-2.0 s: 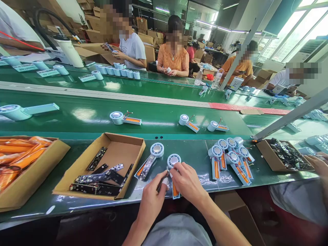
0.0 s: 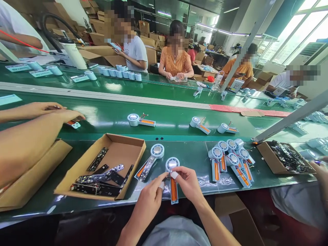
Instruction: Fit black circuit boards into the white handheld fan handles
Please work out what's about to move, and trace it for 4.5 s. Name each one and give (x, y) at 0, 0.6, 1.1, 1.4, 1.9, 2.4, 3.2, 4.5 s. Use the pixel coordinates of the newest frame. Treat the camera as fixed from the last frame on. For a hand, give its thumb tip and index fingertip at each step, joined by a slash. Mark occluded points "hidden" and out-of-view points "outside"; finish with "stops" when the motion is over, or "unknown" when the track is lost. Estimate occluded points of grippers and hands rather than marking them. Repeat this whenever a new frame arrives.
black circuit board: (165, 178) (161, 182) (162, 184) (161, 185) (161, 184) (181, 190) (182, 180) (178, 179)
left hand: (159, 185)/(169, 174) (162, 184)/(164, 177) (164, 184)/(168, 178) (164, 185)/(169, 177) (165, 183)/(171, 179) (164, 178)/(172, 180) (171, 174)/(170, 170) (171, 175)/(171, 172)
right hand: (171, 173)/(169, 175) (169, 177)/(167, 181) (173, 177)/(168, 178) (173, 176)/(168, 177) (171, 176)/(167, 178) (174, 174)/(174, 176) (174, 182)/(175, 172) (177, 178)/(176, 184)

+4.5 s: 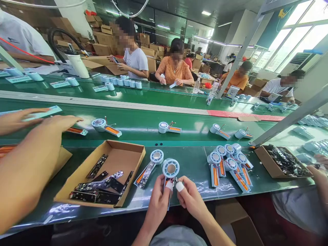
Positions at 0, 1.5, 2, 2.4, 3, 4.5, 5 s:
pale blue handheld fan: (170, 179) (174, 172) (171, 170) (169, 171) (172, 169) (173, 159) (172, 150)
black circuit board: (178, 184) (179, 181) (173, 181) (173, 182) (176, 180) (173, 166) (173, 157)
pale blue fan with circuit board: (150, 167) (150, 167) (150, 167) (150, 167) (150, 167) (162, 162) (163, 155)
left hand: (171, 180)/(170, 177) (171, 176)/(172, 169) (172, 174)/(173, 169) unknown
right hand: (177, 183)/(176, 189) (180, 190)/(178, 172) (179, 193)/(174, 170) (174, 198)/(175, 170) (179, 187)/(178, 166) (171, 169)/(172, 156) (168, 164)/(172, 146)

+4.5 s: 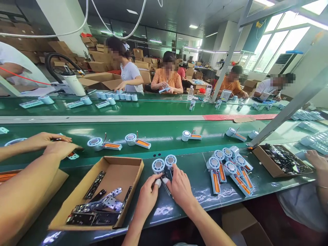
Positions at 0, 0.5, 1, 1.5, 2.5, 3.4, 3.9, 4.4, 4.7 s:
pale blue handheld fan: (172, 169) (172, 159) (178, 131) (188, 130) stops
black circuit board: (174, 176) (172, 166) (179, 134) (189, 133) stops
pale blue fan with circuit board: (161, 174) (162, 166) (171, 133) (182, 132) stops
pale blue handheld fan: (137, 141) (137, 141) (137, 141) (134, 139) (105, 132) (194, 171) stops
pale blue handheld fan: (104, 144) (104, 144) (104, 144) (104, 144) (94, 137) (183, 170) stops
pale blue handheld fan: (67, 151) (67, 151) (67, 151) (67, 151) (84, 143) (173, 170) stops
right hand: (170, 180)/(171, 166) (167, 175)/(169, 156) (170, 137)/(174, 125) (142, 149)/(142, 143) (99, 150)/(110, 140) (206, 184)/(209, 176) (206, 187)/(203, 179) (190, 193)/(184, 186) (188, 192)/(180, 185)

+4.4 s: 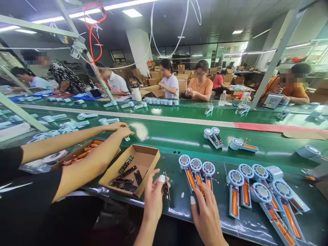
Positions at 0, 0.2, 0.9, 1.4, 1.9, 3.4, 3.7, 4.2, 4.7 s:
pale blue handheld fan: (188, 170) (188, 170) (186, 170) (187, 170) (180, 185) (179, 189) stops
black circuit board: (166, 187) (169, 187) (177, 188) (183, 189) (159, 200) (165, 197) (162, 195) (159, 194) (165, 196)
left hand: (160, 174)/(159, 171) (148, 178)/(151, 176) (161, 195)/(168, 184) (171, 194)/(173, 181) (168, 190)/(170, 204) (171, 192)/(172, 196) (173, 190)/(174, 200) (170, 191)/(170, 188) (163, 192)/(169, 191)
right hand: (199, 200)/(193, 189) (198, 200)/(190, 187) (192, 178)/(187, 171) (188, 172)/(187, 175) (175, 196)/(172, 196) (180, 193)/(173, 188) (187, 197)/(180, 185) (177, 196)/(170, 192) (176, 194)/(169, 192)

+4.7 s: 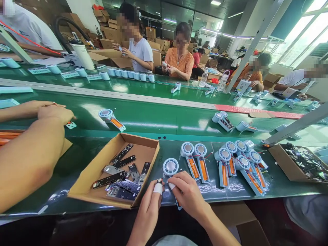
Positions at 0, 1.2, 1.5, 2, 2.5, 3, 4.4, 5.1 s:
black circuit board: (159, 187) (164, 187) (158, 188) (158, 186) (160, 188) (163, 188) (160, 187) (155, 195)
left hand: (157, 184)/(161, 181) (163, 189)/(172, 184) (162, 185)/(168, 184) (165, 183)/(166, 189) (161, 187)/(167, 189) (160, 191)/(170, 187) (158, 187)/(159, 179) (158, 192)/(165, 183)

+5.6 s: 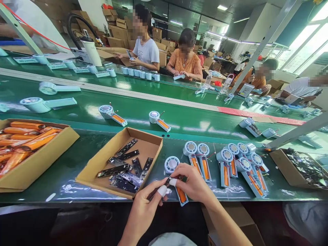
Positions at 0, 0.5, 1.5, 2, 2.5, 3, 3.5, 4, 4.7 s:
pale blue handheld fan: (176, 178) (175, 176) (175, 178) (175, 178) (174, 179) (174, 180) (172, 181) (169, 182) (164, 183)
black circuit board: (159, 189) (164, 185) (163, 188) (160, 188) (159, 191) (160, 189) (175, 204) (182, 208) (176, 199)
left hand: (166, 186)/(169, 180) (164, 182)/(166, 179) (161, 191)/(170, 177) (160, 189)/(164, 180) (159, 190)/(166, 182) (162, 186)/(168, 179) (162, 182)/(167, 184) unknown
right hand: (171, 179)/(169, 182) (169, 189)/(168, 170) (180, 177)/(174, 179) (173, 182)/(166, 182) (172, 180)/(164, 182) (171, 174)/(169, 186) (174, 189)/(169, 189) (176, 189)/(176, 189) (171, 205)/(176, 204)

